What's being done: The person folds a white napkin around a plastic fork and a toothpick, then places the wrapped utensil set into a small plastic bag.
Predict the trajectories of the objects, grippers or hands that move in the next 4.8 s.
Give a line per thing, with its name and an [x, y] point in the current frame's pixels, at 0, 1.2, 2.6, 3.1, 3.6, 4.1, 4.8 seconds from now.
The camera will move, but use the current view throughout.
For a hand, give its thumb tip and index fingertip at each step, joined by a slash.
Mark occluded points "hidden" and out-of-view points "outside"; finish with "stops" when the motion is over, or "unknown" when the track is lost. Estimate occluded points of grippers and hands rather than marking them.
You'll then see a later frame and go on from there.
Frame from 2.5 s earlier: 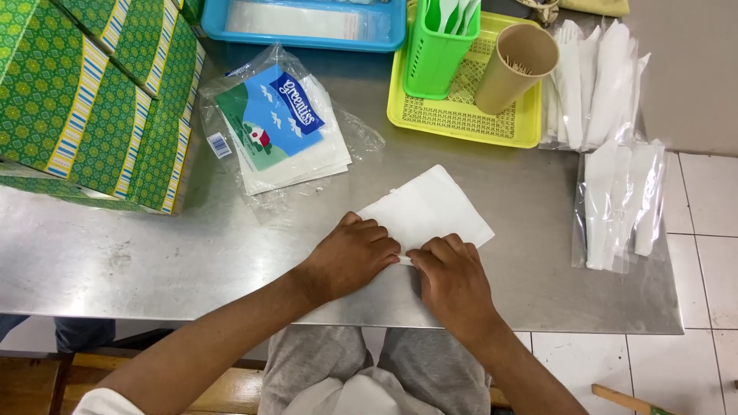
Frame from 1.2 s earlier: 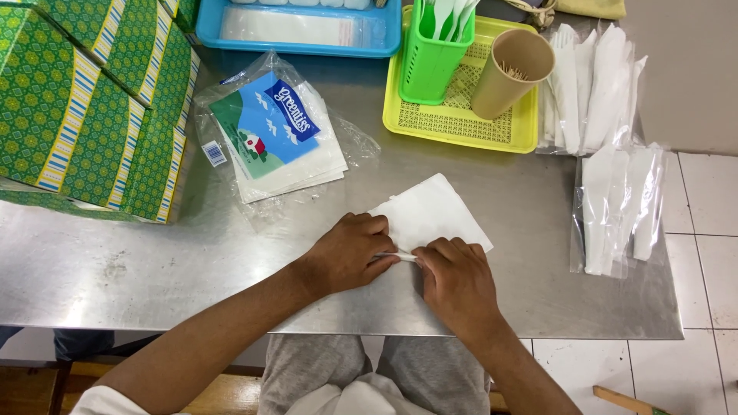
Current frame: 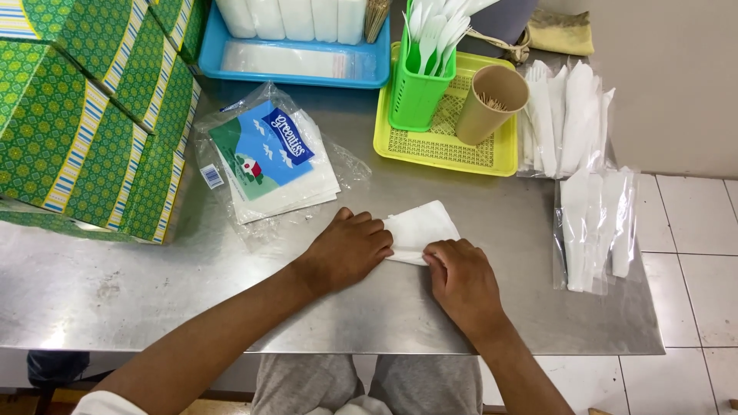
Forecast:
white napkin rolled around utensils: [413, 236] [422, 231] [427, 216] [417, 200] [407, 191] [415, 206] [421, 216]
left hand: [392, 251]/[382, 248] [396, 232]/[388, 233] [411, 222]/[400, 219] [413, 207]/[407, 214] [407, 195]/[411, 203] [393, 184]/[387, 183] [305, 63]/[307, 41]
right hand: [427, 256]/[427, 256] [452, 238]/[458, 234] [444, 213]/[460, 194] [465, 190]/[486, 177] [400, 186]/[399, 197] [410, 204]/[407, 213] [422, 215]/[412, 219]

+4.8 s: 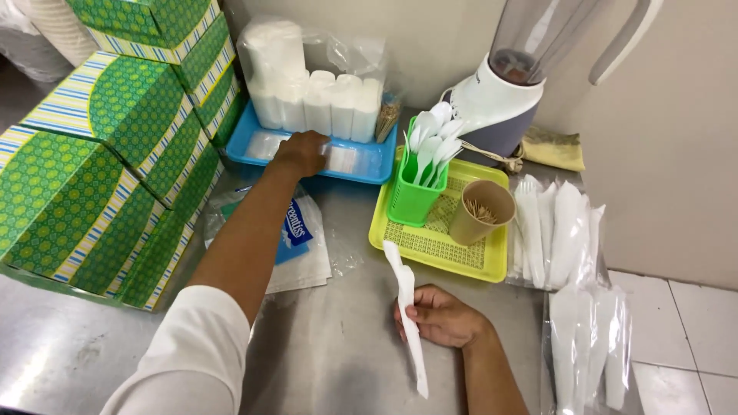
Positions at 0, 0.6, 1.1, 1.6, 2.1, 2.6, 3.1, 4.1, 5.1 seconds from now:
white napkin rolled around utensils: [408, 316] [410, 314] [410, 310] [437, 282] [449, 267] [448, 266] [445, 266] [463, 266] [404, 282]
small clear plastic bag: hidden [313, 153] [367, 180] [371, 340] [370, 363] [350, 359] [363, 338] [365, 361] [357, 369]
left hand: [321, 158]/[327, 139] [324, 125]/[326, 133] [364, 168]/[370, 171] [386, 308]/[388, 312] [394, 324]/[387, 320] [360, 299]/[394, 291] [387, 314]/[384, 313] [396, 342]/[392, 330] [395, 326]/[387, 326]
right hand: [409, 316]/[399, 317] [411, 315]/[403, 318] [409, 307]/[402, 312] [434, 283]/[422, 279] [454, 273]/[434, 261] [451, 272]/[434, 263] [448, 274]/[439, 265] [462, 265]/[462, 264] [390, 289]/[397, 291]

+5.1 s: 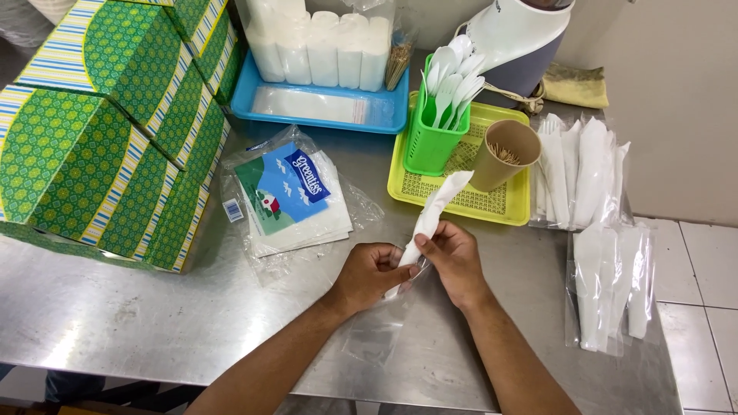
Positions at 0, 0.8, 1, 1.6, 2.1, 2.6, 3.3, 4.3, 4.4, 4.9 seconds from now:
white napkin rolled around utensils: [426, 228] [420, 251] [418, 262] [402, 276] [394, 289] [385, 257] [571, 283] [575, 290] stops
small clear plastic bag: [384, 314] [388, 307] [387, 308] [386, 305] [389, 298] [387, 268] [569, 289] [573, 296] stops
left hand: [419, 271]/[410, 272] [420, 280]/[414, 276] [420, 280]/[416, 276] [417, 272]/[409, 272] [411, 262]/[402, 267] [386, 226]/[382, 230] [380, 226]/[382, 219] [372, 224]/[375, 224] stops
right hand: [412, 236]/[419, 238] [433, 224]/[432, 237] [431, 229]/[431, 245] [425, 236]/[425, 223] [413, 240]/[410, 221] [390, 272]/[398, 265] [572, 282]/[589, 264] [506, 366]/[532, 400] [459, 410]/outside unknown

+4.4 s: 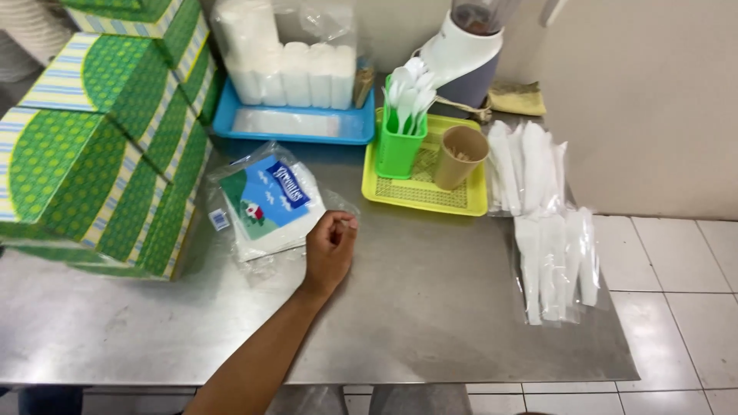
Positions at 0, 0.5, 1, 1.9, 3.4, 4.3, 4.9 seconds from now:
white square napkin: hidden hidden hidden hidden [314, 204] [322, 203] [363, 225]
left hand: [351, 221]/[352, 219] [348, 218]/[351, 218] [297, 190]/[290, 191] [311, 221]/[297, 198] [333, 231]/[314, 196] [321, 229]/[307, 197] [307, 228]/[289, 193]

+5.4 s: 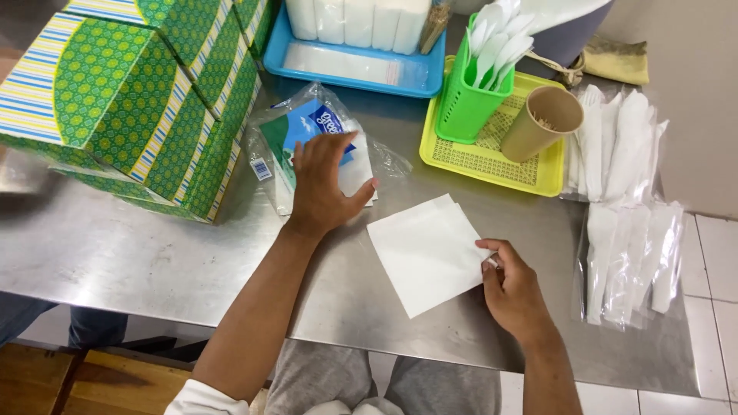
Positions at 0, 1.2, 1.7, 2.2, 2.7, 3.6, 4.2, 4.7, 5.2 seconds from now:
white square napkin: [429, 254] [443, 266] [442, 266] [435, 269] stops
white plastic fork: hidden hidden [504, 54] [401, 188] [381, 175] [392, 184] [399, 185] [415, 197] [423, 203]
white plastic spoon: hidden hidden hidden hidden [477, 44] [468, 145] [437, 207] [448, 198] [433, 209]
left hand: [374, 181]/[355, 136] [434, 256]/[435, 235] [434, 255]/[434, 234] [416, 213]/[402, 183] [389, 181]/[386, 192] [394, 183]/[393, 197] [404, 191]/[406, 200] [420, 209]/[415, 211] [423, 217]/[418, 212]
right hand: [491, 264]/[480, 244] [512, 41]/[527, 36] [528, 34]/[534, 37] [427, 147]/[434, 134] [473, 24]/[489, 24] [537, 109]/[538, 119] [464, 172]/[459, 177] [461, 172]/[471, 161] [450, 177]/[452, 165]

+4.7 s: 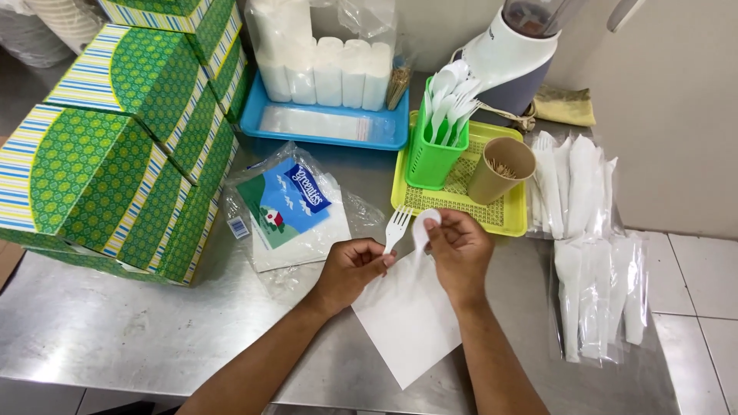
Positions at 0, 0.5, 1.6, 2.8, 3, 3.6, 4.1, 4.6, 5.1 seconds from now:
white plastic fork: [387, 248] [395, 254] [394, 263] [392, 271] [390, 270] [389, 268] [379, 257] [382, 262] [387, 268]
white plastic spoon: [419, 248] [405, 259] [394, 260] [394, 270] [393, 269] [392, 267] [380, 255] [383, 260] [388, 266]
left hand: [393, 259]/[389, 262] [396, 268]/[391, 263] [396, 272]/[390, 270] [395, 276]/[390, 288] [394, 274]/[390, 286] [393, 273]/[392, 287] [377, 259]/[384, 268] [378, 266]/[382, 279] [385, 267]/[388, 286]
right hand: [428, 223]/[437, 212] [419, 228]/[420, 216] [408, 235]/[408, 229] [500, 156]/[513, 148] [494, 161]/[514, 145] [501, 161]/[516, 150] [437, 325]/[430, 321] [414, 376]/[410, 372] [405, 375]/[401, 368]

